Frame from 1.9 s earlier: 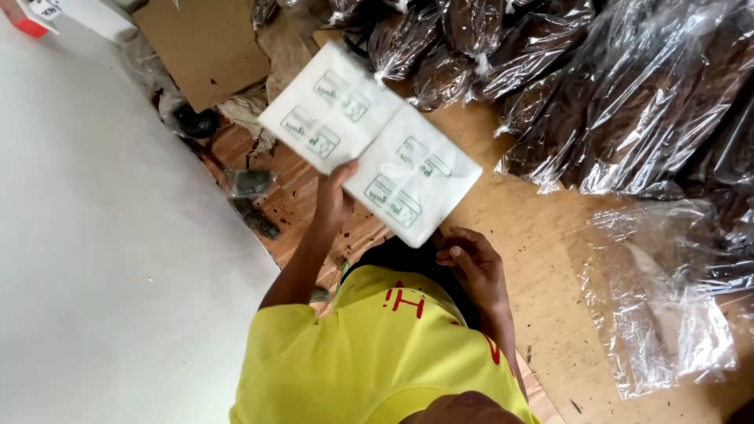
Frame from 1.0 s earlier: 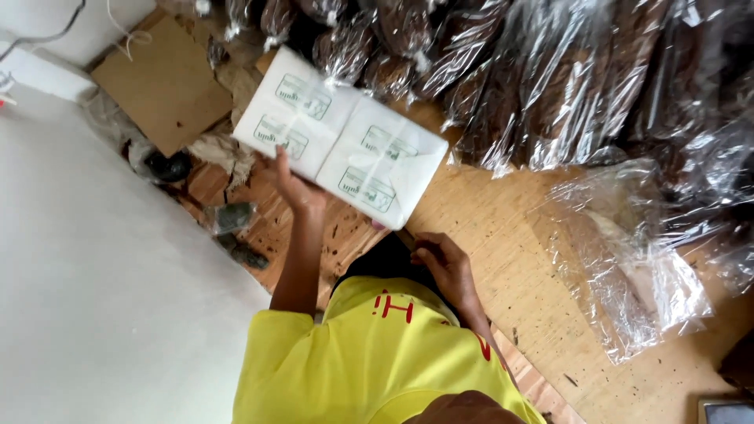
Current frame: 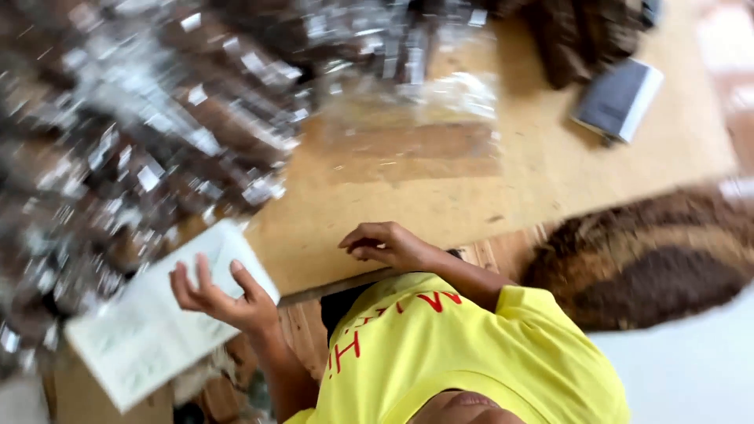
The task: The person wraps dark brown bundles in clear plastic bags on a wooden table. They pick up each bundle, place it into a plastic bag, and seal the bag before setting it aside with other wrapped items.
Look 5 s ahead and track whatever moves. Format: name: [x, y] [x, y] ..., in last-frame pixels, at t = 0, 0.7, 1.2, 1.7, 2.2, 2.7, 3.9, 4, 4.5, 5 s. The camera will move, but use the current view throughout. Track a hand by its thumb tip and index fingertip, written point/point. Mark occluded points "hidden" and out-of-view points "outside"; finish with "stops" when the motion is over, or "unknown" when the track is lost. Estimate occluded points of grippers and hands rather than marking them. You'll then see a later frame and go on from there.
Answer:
white pack of bags with green print: [171, 312] [220, 288] stops
brown leaf bundle: [558, 45] [558, 45] [558, 45] [547, 54] [549, 65] [548, 55] [518, 134] [511, 131] [428, 114] [388, 120]
dark brown leaf bundle with loose flap: [607, 29] [607, 29] [617, 25] [612, 41] [614, 31] [585, 133] [585, 133] [585, 133] [551, 134] [517, 130]
left hand: [236, 263]/[200, 259] [454, 218]/[462, 190] [454, 215]/[462, 187] [449, 214]/[459, 187] [449, 211]/[457, 188] [470, 205]/[483, 183] [526, 161]/[520, 144] [508, 158]/[503, 141] [423, 136]/[422, 126] [383, 142]/[377, 125]
right hand: [353, 252]/[344, 244] [547, 156]/[546, 143] [570, 67]/[578, 37] [541, 95]/[559, 68] [585, 74]/[621, 58] [552, 110]/[555, 65] [481, 204]/[532, 163] [483, 209]/[517, 165] [566, 173]/[588, 163] [504, 170]/[519, 151]

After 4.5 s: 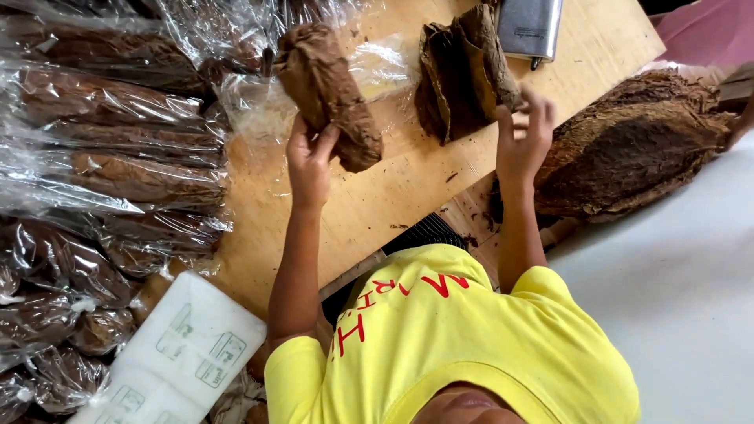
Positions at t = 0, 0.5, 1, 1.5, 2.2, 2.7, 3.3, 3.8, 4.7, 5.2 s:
brown leaf bundle: [330, 98] [299, 116] [389, 160] [460, 176] [441, 105] [455, 71] [392, 117] [390, 122] [386, 134] [382, 184]
dark brown leaf bundle with loose flap: [469, 73] [437, 80] [472, 54] stops
clear plastic bag: [318, 135] [318, 135] [318, 135] [318, 135] [315, 137] [302, 128] [284, 142] [279, 164] [249, 166] [238, 180]
left hand: [335, 122]/[331, 112] [303, 140]/[291, 125] [376, 180]/[378, 157] [441, 150]/[442, 143] [358, 119]/[357, 121] [344, 130]/[347, 128] [376, 150]/[365, 130] [336, 155]/[334, 154] [302, 167]/[303, 137] [327, 190]/[334, 137]
right hand: [497, 107]/[514, 90] [439, 124]/[446, 100] [454, 148]/[462, 92] [456, 190]/[455, 132] [433, 125]/[428, 111] [424, 106]/[429, 88] [380, 143]/[386, 135] [378, 141]/[388, 139] [381, 159]/[385, 154] [407, 202]/[398, 160]

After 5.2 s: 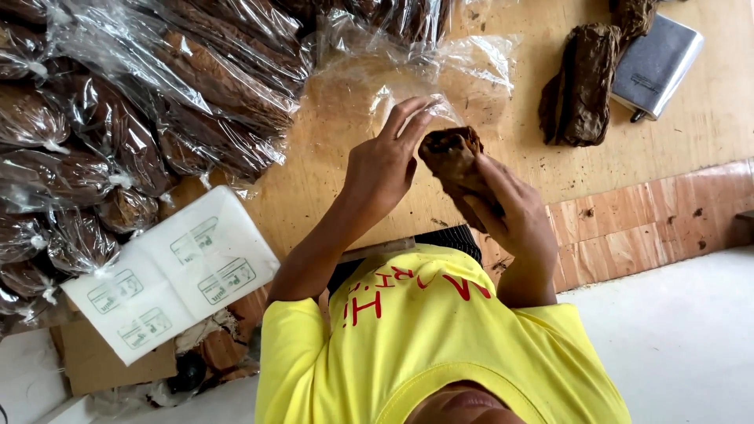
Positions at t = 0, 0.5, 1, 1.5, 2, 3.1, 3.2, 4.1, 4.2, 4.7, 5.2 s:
brown leaf bundle: [463, 174] [457, 170] [455, 166] [433, 161] [431, 157] [397, 152] [395, 151] [409, 166] [410, 167] [331, 128] [428, 163]
clear plastic bag: [383, 118] [393, 108] [389, 101] [395, 114] [413, 137] [414, 161] [412, 159] [432, 179] [428, 175] [366, 122] [461, 151]
left hand: [402, 159]/[437, 110] [422, 153]/[466, 122] [444, 174]/[488, 153] [428, 172]/[475, 147] [429, 197]/[486, 174] [446, 244]/[501, 238] [451, 242]/[505, 234] [386, 164]/[374, 134] [387, 162]/[371, 141] [305, 126]/[279, 119] [389, 175]/[369, 163]
right hand: [474, 201]/[489, 157] [460, 181]/[455, 146] [460, 174]/[470, 143] [450, 196]/[435, 172] [454, 188]/[449, 156] [407, 174]/[410, 138] [400, 171]/[407, 134] [413, 175]/[418, 142] [420, 185]/[422, 133] [502, 152]/[539, 85] [539, 126]/[526, 107]

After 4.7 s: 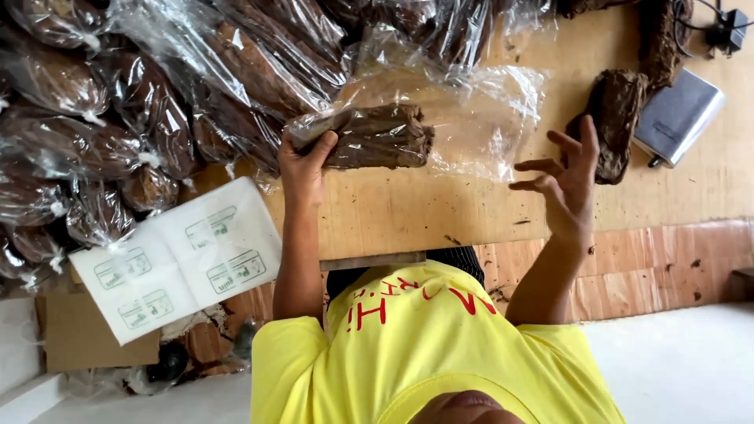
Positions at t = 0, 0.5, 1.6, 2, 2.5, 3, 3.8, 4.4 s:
brown leaf bundle: [363, 137] [452, 182] [450, 252] [346, 164] [308, 71] [327, 62] [358, 47] [358, 47]
clear plastic bag: [401, 135] [488, 175] [458, 235] [326, 135] [297, 60] [318, 52] [351, 39] [351, 39]
clear plastic bag: [454, 94] [454, 94] [454, 94] [454, 94] [442, 127] [461, 141] [480, 144] [491, 152]
left hand: [346, 132]/[321, 122] [417, 190]/[398, 175] [481, 243]/[478, 244] [320, 120]/[344, 131] outside unknown
right hand: [534, 181]/[578, 122] [573, 161]/[561, 141] [459, 178]/[451, 173] [488, 115]/[538, 57] [514, 158]/[509, 145] [503, 175]/[532, 126] [436, 179]/[443, 144] [605, 154]/[610, 144]

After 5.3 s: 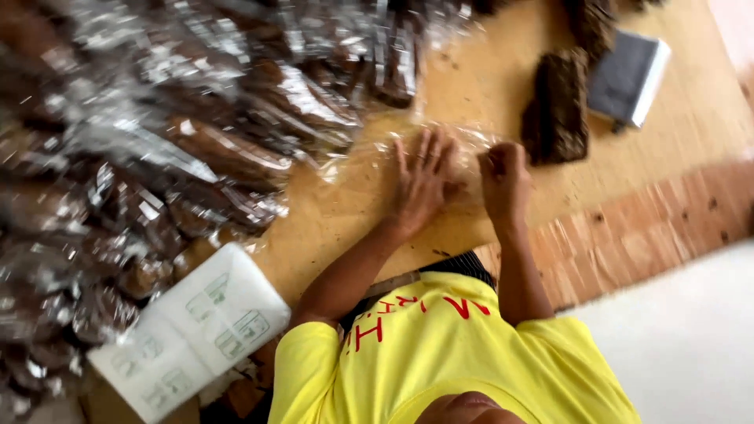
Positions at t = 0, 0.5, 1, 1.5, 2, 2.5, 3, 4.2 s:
dark brown leaf bundle with loose flap: [558, 106] [558, 106] [558, 106] [558, 106] [566, 95] [567, 93] [560, 107] [560, 107]
clear plastic bag: [406, 165] [408, 160] [414, 168] [438, 161] [422, 151] [422, 153] [413, 154] [421, 155]
gray notebook: [627, 78] [627, 78] [627, 78] [627, 78] [627, 78] [627, 78] [630, 70] [687, 122]
left hand: [466, 182]/[453, 139] [472, 191]/[458, 152] [429, 174]/[432, 173] [430, 157]/[441, 140] [420, 165]/[434, 133] [424, 166]/[435, 143] [419, 166]/[435, 143] [422, 171]/[442, 146]
right hand: [482, 155]/[493, 149] [461, 164]/[481, 163] [480, 165]/[479, 170] [454, 188]/[454, 165] [503, 128]/[546, 100] [557, 119]/[560, 97] [601, 103]/[600, 71] [636, 124]/[672, 108]

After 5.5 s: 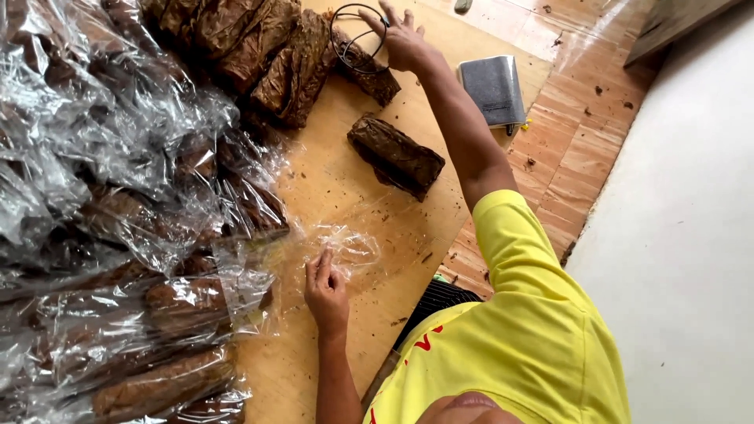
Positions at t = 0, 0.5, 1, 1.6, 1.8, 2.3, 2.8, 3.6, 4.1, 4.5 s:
dark brown leaf bundle with loose flap: [396, 154] [396, 154] [396, 154] [396, 154] [396, 154] [396, 154] [379, 149] [378, 153] [377, 118] [375, 148]
black charger with cable: [398, 35] [405, 43] [424, 56] [431, 79] [429, 85] [428, 89] [435, 85] stops
right hand: [412, 53]/[357, 12] [392, 55]/[384, 46] [411, 57]/[427, 55] [420, 62]/[422, 43] [420, 59]/[404, 28] [431, 48]/[427, 51] [385, 152]/[386, 130] [382, 167]/[385, 147] [388, 133]/[387, 123] [372, 159]/[375, 142]

